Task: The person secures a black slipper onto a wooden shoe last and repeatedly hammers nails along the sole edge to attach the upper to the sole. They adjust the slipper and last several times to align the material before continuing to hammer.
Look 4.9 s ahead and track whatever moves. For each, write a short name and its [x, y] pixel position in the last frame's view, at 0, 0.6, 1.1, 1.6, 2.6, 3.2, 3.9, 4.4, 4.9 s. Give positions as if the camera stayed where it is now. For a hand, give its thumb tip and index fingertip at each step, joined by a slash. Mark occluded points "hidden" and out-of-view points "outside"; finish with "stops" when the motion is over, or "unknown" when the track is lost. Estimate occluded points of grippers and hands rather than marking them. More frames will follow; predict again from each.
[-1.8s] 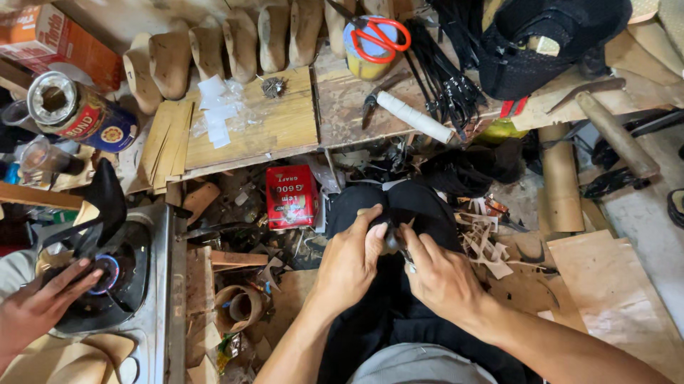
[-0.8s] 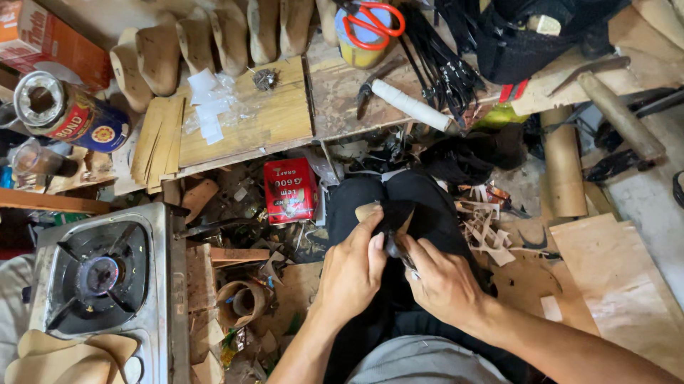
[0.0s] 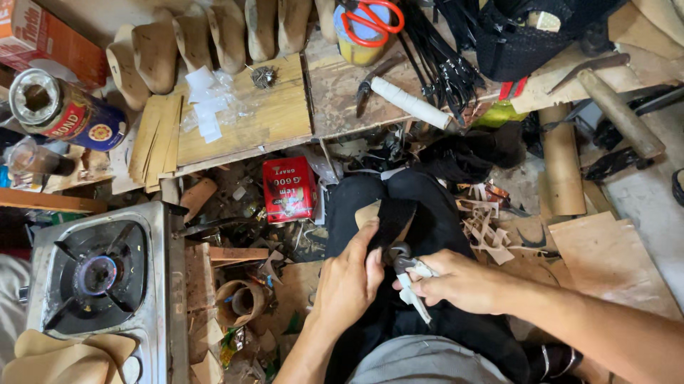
black slipper on wooden shoe last: [389, 227] [385, 220] [386, 227] [382, 223] [368, 223] [383, 230] [397, 238] stops
lasting pliers with white-taped handles: [409, 273] [407, 258] [405, 273] [405, 254] [370, 246] [391, 300] stops
hammer with white-wrapped handle: [401, 99] [401, 99] [401, 99] [401, 99] [401, 99] [401, 99] [394, 122] [506, 213] [437, 211]
left hand: [377, 253]/[371, 222] [375, 242]/[372, 211] [378, 250]/[372, 223] [376, 239]/[373, 218] [334, 217]/[335, 197] [377, 174]/[371, 163] [414, 171]/[416, 174] [407, 173]/[410, 176] [397, 164]/[413, 177]
right hand: [414, 286]/[400, 286] [409, 269]/[411, 261] [410, 281]/[397, 284] [408, 268]/[416, 264] [373, 259]/[375, 256] [399, 174]/[406, 166] [389, 129]/[390, 101] [455, 197]/[453, 188] [432, 222]/[437, 208]

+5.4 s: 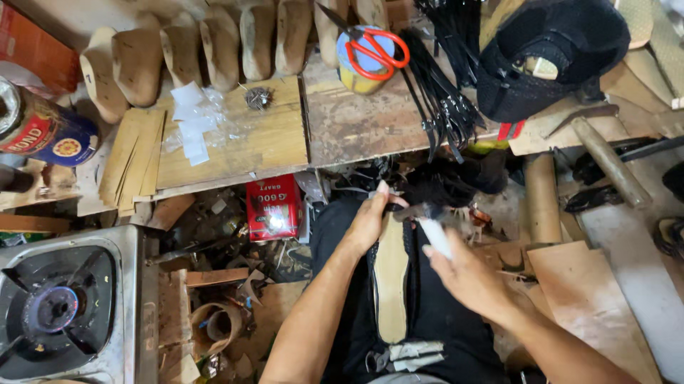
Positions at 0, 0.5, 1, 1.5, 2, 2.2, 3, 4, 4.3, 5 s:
black slipper on wooden shoe last: [392, 275] [392, 274] [394, 274] [382, 280] [393, 255] [403, 247] [414, 309] [417, 314] [413, 313] [358, 273]
lasting pliers with white-taped handles: [404, 356] [404, 356] [404, 356] [404, 356] [404, 356] [404, 356] [404, 356] [404, 356] [404, 356] [420, 319]
hammer with white-wrapped handle: [435, 235] [450, 224] [432, 188] [387, 133] [397, 140] stops
left hand: [383, 183]/[406, 206] [385, 186]/[405, 207] [383, 184]/[409, 204] [359, 215]/[382, 221] [321, 188]/[355, 170] [334, 180]/[372, 154] [388, 308]/[381, 231] [414, 306]/[415, 252] [409, 294]/[411, 248] [342, 242]/[328, 203]
right hand: [433, 252]/[443, 241] [455, 252]/[452, 237] [429, 207]/[437, 179] [396, 164]/[395, 137] [435, 286]/[419, 259] [428, 317]/[439, 272] [410, 298]/[409, 231] [418, 295]/[418, 260] [410, 286]/[412, 254] [429, 325]/[418, 314]

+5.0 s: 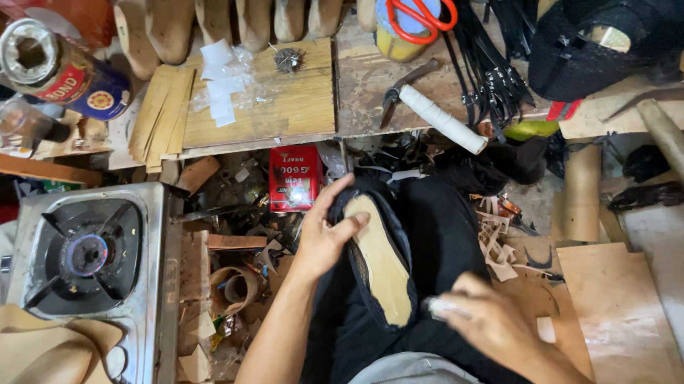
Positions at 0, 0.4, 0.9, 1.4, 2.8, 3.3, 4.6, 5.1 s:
black slipper on wooden shoe last: [378, 254] [407, 274] [432, 293] [420, 288] [404, 236] [412, 235] [423, 220] [427, 220]
lasting pliers with white-taped handles: [444, 307] [475, 283] [526, 294] [498, 296] [397, 293] [406, 284] [449, 257] [466, 250]
left hand: [365, 220]/[353, 179] [405, 250]/[400, 206] [433, 278]/[438, 233] [415, 268]/[425, 227] [370, 273]/[376, 250] [384, 275]/[385, 245] [417, 236]/[417, 208] [413, 242]/[418, 207]
right hand: [447, 314]/[437, 301] [474, 309]/[477, 308] [484, 300]/[475, 304] [451, 290]/[437, 263] [423, 296]/[416, 259] [417, 292]/[420, 265] [442, 272]/[443, 242] [448, 266]/[440, 245]

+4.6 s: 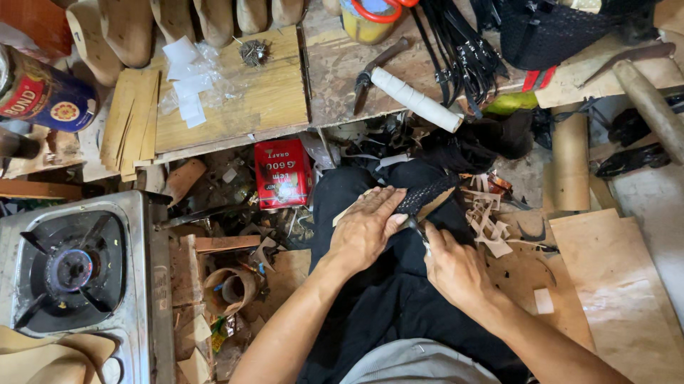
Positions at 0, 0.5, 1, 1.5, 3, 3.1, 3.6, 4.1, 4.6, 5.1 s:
black slipper on wooden shoe last: [406, 203] [410, 202] [413, 193] [408, 201] [394, 197] [392, 204] [422, 168] [383, 200] [394, 194] [394, 191]
lasting pliers with white-taped handles: [422, 237] [438, 234] [437, 229] [447, 217] [417, 216] [431, 220] [469, 242] [410, 256] [414, 226] [414, 226]
left hand: [401, 219]/[399, 191] [398, 226]/[400, 189] [416, 206]/[406, 187] [400, 205]/[397, 176] [349, 231]/[351, 203] [357, 237]/[354, 208] [412, 176]/[401, 142] [357, 235]/[347, 201] [385, 220]/[378, 196] [382, 218]/[376, 195]
right hand: [430, 253]/[429, 223] [435, 247]/[427, 226] [438, 239]/[440, 233] [439, 227]/[437, 219] [411, 225]/[417, 223] [425, 230]/[426, 228] [461, 243]/[450, 244] [406, 262]/[405, 259] [418, 238]/[409, 217] [419, 237]/[423, 234]

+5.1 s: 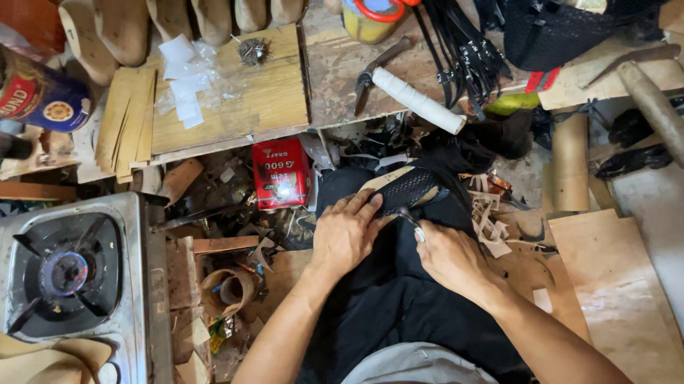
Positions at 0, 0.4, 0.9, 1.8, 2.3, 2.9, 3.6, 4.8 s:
lasting pliers with white-taped handles: [416, 228] [422, 227] [415, 220] [397, 257] [392, 243] [403, 256] [405, 246] [430, 220]
left hand: [383, 221]/[377, 197] [394, 204]/[390, 181] [387, 209]/[386, 180] [360, 246]/[357, 218] [358, 230]/[355, 205] [374, 231]/[378, 201] [377, 232]/[379, 205] [376, 214]/[384, 186]
right hand: [421, 240]/[424, 236] [425, 241]/[422, 231] [414, 229]/[424, 232] [396, 260]/[393, 259] [400, 255]/[400, 246] [401, 261]/[390, 253] [410, 256]/[412, 254] [427, 222]/[433, 214]

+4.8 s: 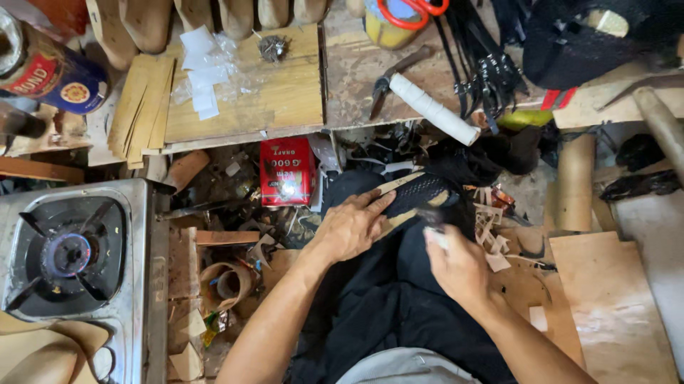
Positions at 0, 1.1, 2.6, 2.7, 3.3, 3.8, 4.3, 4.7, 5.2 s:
black slipper on wooden shoe last: [402, 203] [394, 207] [411, 273] [408, 274] [395, 268] [380, 261] [382, 270] [414, 285] [413, 291]
lasting pliers with white-taped handles: [435, 230] [391, 247] [443, 251] [436, 249] [370, 89] [302, 30] [391, 183] [446, 261] [434, 261]
left hand: [381, 220]/[391, 193] [365, 242]/[364, 195] [419, 249]/[409, 198] [412, 245]/[399, 195] [392, 239]/[374, 194] [380, 237]/[362, 189] [374, 236]/[363, 202] [413, 253]/[406, 218] [416, 258]/[408, 220]
right hand: [431, 231]/[438, 225] [393, 254]/[407, 258] [440, 264]/[433, 243] [435, 265]/[426, 244] [383, 99]/[374, 86] [317, 32]/[311, 16] [388, 186]/[382, 192] [444, 273]/[430, 271] [435, 278]/[431, 255]

